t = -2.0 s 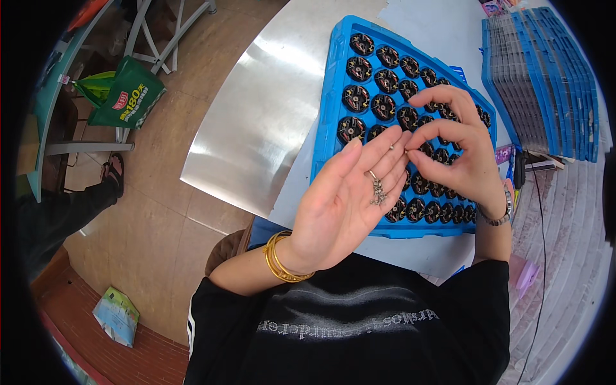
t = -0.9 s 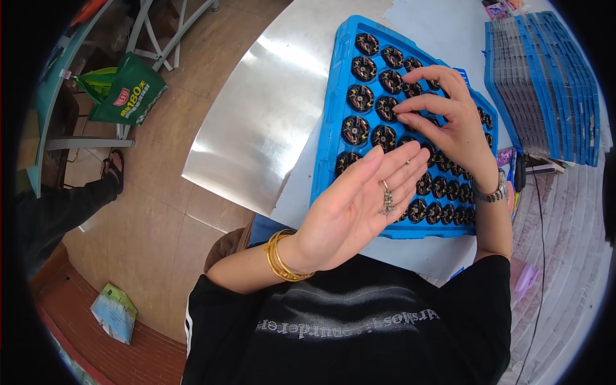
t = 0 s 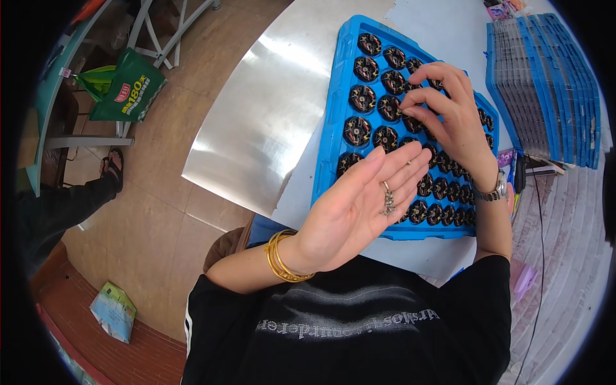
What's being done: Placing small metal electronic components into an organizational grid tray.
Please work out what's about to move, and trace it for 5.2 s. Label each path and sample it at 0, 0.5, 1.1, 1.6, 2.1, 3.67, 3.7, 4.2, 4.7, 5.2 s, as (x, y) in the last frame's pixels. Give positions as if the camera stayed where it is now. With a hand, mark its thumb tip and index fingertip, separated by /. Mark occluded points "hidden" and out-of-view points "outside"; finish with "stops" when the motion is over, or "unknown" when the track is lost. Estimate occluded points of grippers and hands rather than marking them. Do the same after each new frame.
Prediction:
bunch of small metal components: hidden (390, 200) (387, 197) (390, 199) (397, 240) (381, 240) (381, 240) (381, 241) (383, 242) (379, 245)
small metal component: hidden (408, 160) (405, 155) (411, 161) (394, 143) hidden hidden hidden hidden hidden
right hand: (411, 111)/(414, 104) (416, 117)/(413, 110) (424, 152)/(419, 137) (423, 166)/(425, 157) (407, 149)/(408, 140) (421, 217)/(426, 204) (420, 218)/(426, 205) (413, 216)/(422, 214) (414, 222)/(417, 216) (419, 217)/(422, 210)

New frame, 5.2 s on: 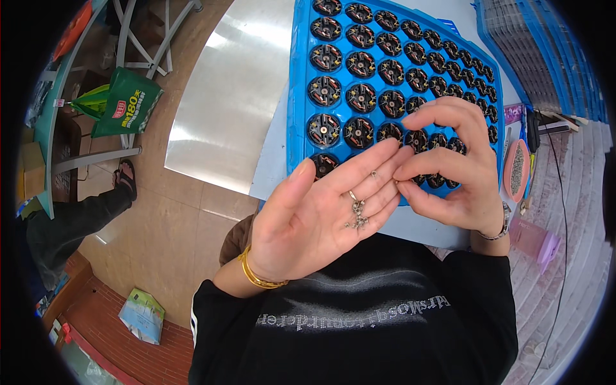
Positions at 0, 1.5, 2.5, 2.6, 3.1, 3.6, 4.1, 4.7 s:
bunch of small metal components: (359, 216) (350, 230) (353, 230) (333, 220) (271, 190) (280, 192) (362, 216) (360, 223)
small metal component: (372, 173) (372, 193) (374, 200) (390, 181) (368, 177) hidden hidden hidden
left hand: (289, 142)/(386, 147) (310, 177)/(389, 165) (315, 177)/(388, 165) (269, 155)/(364, 149) (189, 140)/(286, 110) (180, 141)/(297, 105) (297, 152)/(396, 135) (303, 148)/(394, 145)
right hand: (412, 181)/(410, 171) (383, 198)/(387, 183) (392, 200)/(390, 191) (409, 181)/(409, 174) (386, 179)/(387, 175) (394, 184)/(387, 176) (388, 206)/(383, 193) (405, 180)/(400, 164)

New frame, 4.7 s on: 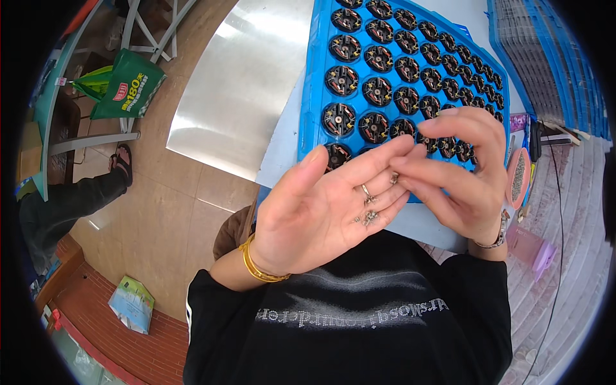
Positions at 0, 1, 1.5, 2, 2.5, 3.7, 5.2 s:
bunch of small metal components: (369, 217) (353, 217) (350, 205) (307, 183) (275, 163) (313, 188) (285, 151)
small metal component: hidden hidden (391, 165) (383, 159) (348, 165) hidden hidden
small metal component: hidden (392, 162) (385, 142) (335, 109) (294, 87) (367, 118) hidden
small metal component: hidden (376, 179) (370, 161) (317, 134) (277, 115) (333, 146) (354, 85)
left hand: (316, 133)/(406, 140) (298, 133)/(394, 142) (279, 118)/(388, 124) (212, 105)/(339, 99) (173, 109)/(291, 80) (227, 106)/(348, 110) (185, 95)/(300, 72)
right hand: (414, 176)/(411, 159) (411, 165)/(411, 154) (410, 166)/(413, 157) (402, 157)/(402, 151) (367, 166)/(368, 163) (381, 122)/(380, 111) (376, 83)/(371, 77)

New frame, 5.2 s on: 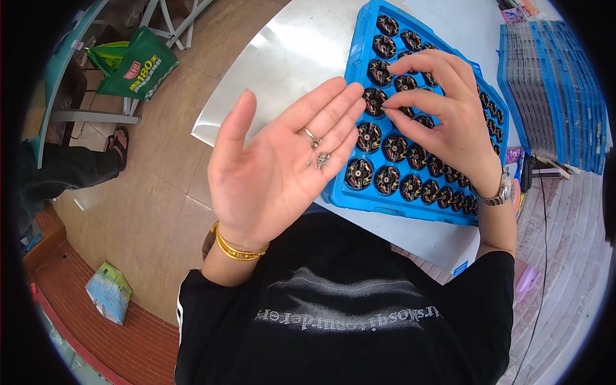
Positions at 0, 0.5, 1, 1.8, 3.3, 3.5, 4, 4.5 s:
bunch of small metal components: (321, 159) (353, 161) (385, 164) (400, 178) (405, 173) (403, 181) stops
small metal component: hidden hidden hidden hidden (415, 141) (417, 148) (389, 79) (393, 80)
right hand: (401, 109)/(400, 103) (402, 124)/(393, 115) (402, 167)/(400, 154) (414, 161)/(414, 153) (436, 145)/(439, 136) (428, 150)/(432, 141) (400, 84)/(400, 72) (423, 93)/(408, 78)

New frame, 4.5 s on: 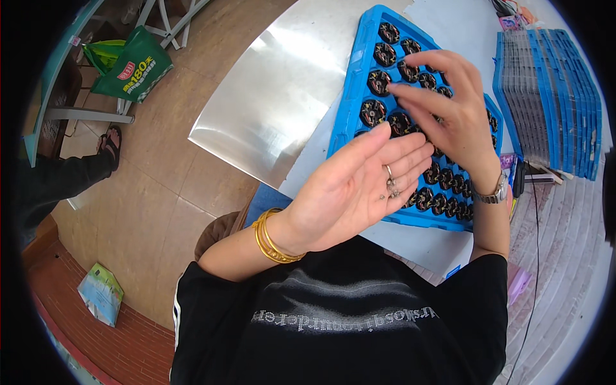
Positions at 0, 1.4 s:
bunch of small metal components: (392, 190) (382, 168)
left hand: (372, 118)/(426, 140) (346, 102)/(414, 116)
right hand: (416, 101)/(401, 86) (386, 198)/(382, 185)

